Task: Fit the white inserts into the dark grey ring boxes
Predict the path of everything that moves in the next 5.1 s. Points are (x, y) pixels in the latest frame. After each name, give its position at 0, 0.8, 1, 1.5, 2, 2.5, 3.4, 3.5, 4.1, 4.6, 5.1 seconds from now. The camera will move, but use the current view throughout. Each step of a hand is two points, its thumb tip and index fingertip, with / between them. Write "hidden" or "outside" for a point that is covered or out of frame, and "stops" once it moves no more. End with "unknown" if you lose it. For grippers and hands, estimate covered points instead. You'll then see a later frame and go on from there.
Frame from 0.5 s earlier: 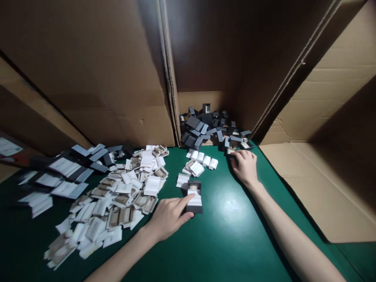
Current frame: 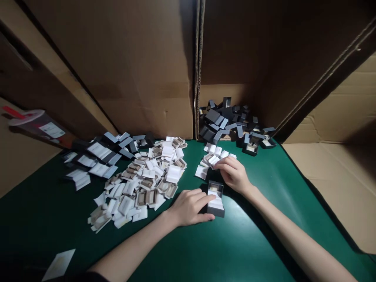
dark grey ring box: (216, 199) (210, 193) (211, 195) (212, 199) (212, 197) (212, 196) (214, 199) (217, 203) (213, 205) (208, 191) (206, 185)
flat white lid insert: hidden hidden hidden hidden hidden hidden hidden hidden (175, 162) (212, 166) (211, 172)
white insert with brown underside: (214, 161) (194, 155) (197, 155) stops
white ridged ring insert: (233, 158) (233, 158) (233, 158) (239, 158) (245, 158) (250, 159) stops
small bunch of white inserts: (225, 154) (225, 154) (225, 154) (221, 161) (228, 165) (234, 166) stops
left hand: (216, 218)/(214, 198) (212, 210)/(210, 192) (213, 213)/(210, 193) (213, 217)/(212, 196) (213, 216)/(212, 195) (212, 215)/(212, 195) (214, 220)/(215, 198) (215, 224)/(216, 200) (215, 226)/(213, 202) (211, 207)/(210, 189) (205, 197)/(208, 187)
right hand: (220, 168)/(212, 170) (201, 152)/(200, 153) (206, 160)/(204, 160) (221, 161)/(218, 157) (222, 153)/(222, 147) (248, 156)/(244, 152) (217, 163)/(211, 163) (202, 168)/(194, 170) (176, 170)/(171, 170) (215, 164)/(213, 159) (216, 172)/(219, 169)

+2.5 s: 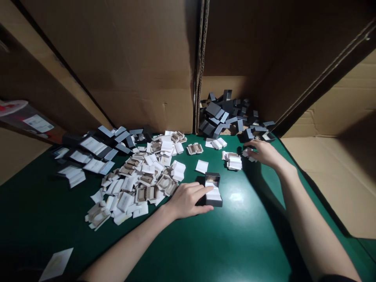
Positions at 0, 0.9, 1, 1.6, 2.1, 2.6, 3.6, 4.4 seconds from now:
dark grey ring box: (213, 190) (216, 194) (218, 198) (213, 200) (209, 186) (207, 180) (210, 179) (210, 180)
flat white lid insert: hidden hidden hidden (175, 157) (213, 161) (213, 166) (209, 172) (208, 174)
left hand: (214, 209)/(213, 189) (216, 213)/(216, 192) (217, 217)/(218, 194) (217, 219)/(214, 196) (213, 201)/(211, 183) (207, 191)/(209, 181) (208, 194)/(211, 184) (208, 196)/(211, 186)
right hand: (248, 150)/(244, 146) (219, 157)/(212, 157) (203, 163)/(195, 164) (176, 165)/(170, 165) (217, 158)/(214, 153) (218, 166)/(220, 163) (214, 169)/(213, 171) (210, 172)/(211, 163)

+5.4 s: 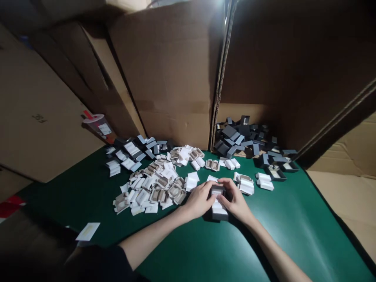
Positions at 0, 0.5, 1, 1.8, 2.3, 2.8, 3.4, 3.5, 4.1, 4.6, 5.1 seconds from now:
dark grey ring box: (219, 204) (219, 228) (141, 199) (91, 171) stops
white card with yellow patch: (88, 231) (88, 231) (88, 231) (88, 231) (88, 231) (88, 231) (88, 231) (92, 228) (116, 211) (134, 198) (120, 194)
left hand: (215, 196)/(220, 185) (220, 222)/(220, 213) (138, 196)/(137, 193) (122, 204)/(132, 185) unknown
right hand: (218, 195)/(218, 182) (230, 185)/(226, 179) (230, 186)/(227, 181) (229, 188)/(226, 183) (229, 186)/(228, 185) (228, 185)/(224, 185) (221, 193)/(217, 196) (220, 194)/(217, 197) (223, 198)/(217, 199) (238, 182)/(231, 181) (232, 158)/(230, 152)

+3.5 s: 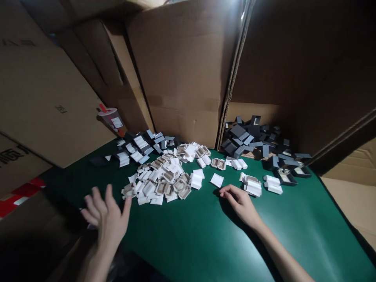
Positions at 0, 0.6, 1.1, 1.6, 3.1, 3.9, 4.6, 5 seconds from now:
dark grey ring box: hidden hidden hidden (242, 154) (223, 231) (231, 205) (234, 204) (235, 202)
flat white square insert: (217, 180) (217, 180) (217, 180) (217, 180) (217, 180) (220, 181) (224, 181) (232, 193)
white card with yellow patch: (102, 213) (124, 200) (140, 190) (127, 185) (142, 197) stops
dark grey ring box: hidden hidden hidden hidden (229, 162) (245, 162) stops
left hand: (130, 196)/(111, 184) (145, 197)/(130, 181) (146, 197)/(134, 178) (134, 192)/(121, 181) (213, 182)/(229, 183) (212, 188)/(222, 184) (224, 182)/(220, 180) (232, 195)/(227, 185)
right hand: (224, 191)/(220, 194) (227, 195)/(221, 197) (244, 181)/(236, 179) (238, 157)/(237, 150) (238, 237)/(233, 227) (235, 226)/(240, 220) (241, 217)/(236, 214) (247, 210)/(249, 206)

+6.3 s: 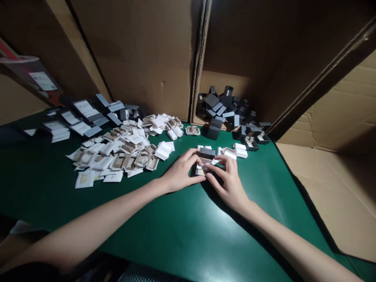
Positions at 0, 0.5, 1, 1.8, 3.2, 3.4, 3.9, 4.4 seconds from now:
dark grey ring box: (204, 163) (204, 165) (206, 164) (205, 165) (206, 164) (206, 163) (208, 160) (209, 156)
white ridged ring insert: (163, 151) (163, 151) (163, 151) (163, 151) (172, 148) (181, 147) (206, 172) (214, 167)
left hand: (205, 178)/(201, 169) (205, 178)/(203, 171) (205, 180)/(206, 174) (205, 180)/(208, 169) (169, 154)/(175, 141) (179, 153)/(183, 137) (204, 179)/(217, 164) (207, 169)/(213, 157)
right hand: (209, 175)/(205, 166) (210, 176)/(205, 170) (206, 180)/(205, 173) (205, 181)/(203, 171) (210, 182)/(203, 174) (214, 179)/(208, 173) (215, 181)/(215, 171) (220, 177)/(224, 161)

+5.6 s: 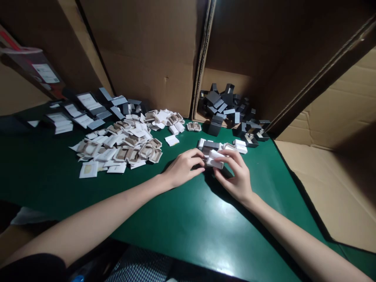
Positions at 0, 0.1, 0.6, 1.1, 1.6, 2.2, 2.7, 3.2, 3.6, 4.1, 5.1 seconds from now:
dark grey ring box: (211, 154) (211, 154) (211, 156) (209, 155) (208, 159) (212, 159) (211, 160) (211, 159) (210, 160) (212, 162) (216, 164)
white ridged ring insert: (215, 160) (213, 161) (212, 163) (206, 164) (201, 166) (205, 163) (206, 164) (205, 166) (205, 167) (207, 168) (211, 172)
left hand: (204, 169)/(205, 170) (204, 168)/(204, 168) (203, 169)/(203, 169) (202, 169)/(200, 166) (206, 172)/(206, 163) (207, 168)/(206, 167) (206, 166)/(207, 166) (203, 167)/(207, 166) (206, 168)/(202, 172) (207, 175)/(210, 178) (211, 181)/(209, 167)
right hand: (217, 168)/(215, 161) (215, 171)/(212, 164) (214, 170)/(210, 164) (215, 167)/(209, 160) (215, 167)/(208, 164) (215, 168)/(214, 167) (214, 164)/(214, 168) (215, 167)/(211, 167) (215, 168)/(211, 169) (216, 167)/(209, 160) (216, 164)/(211, 164)

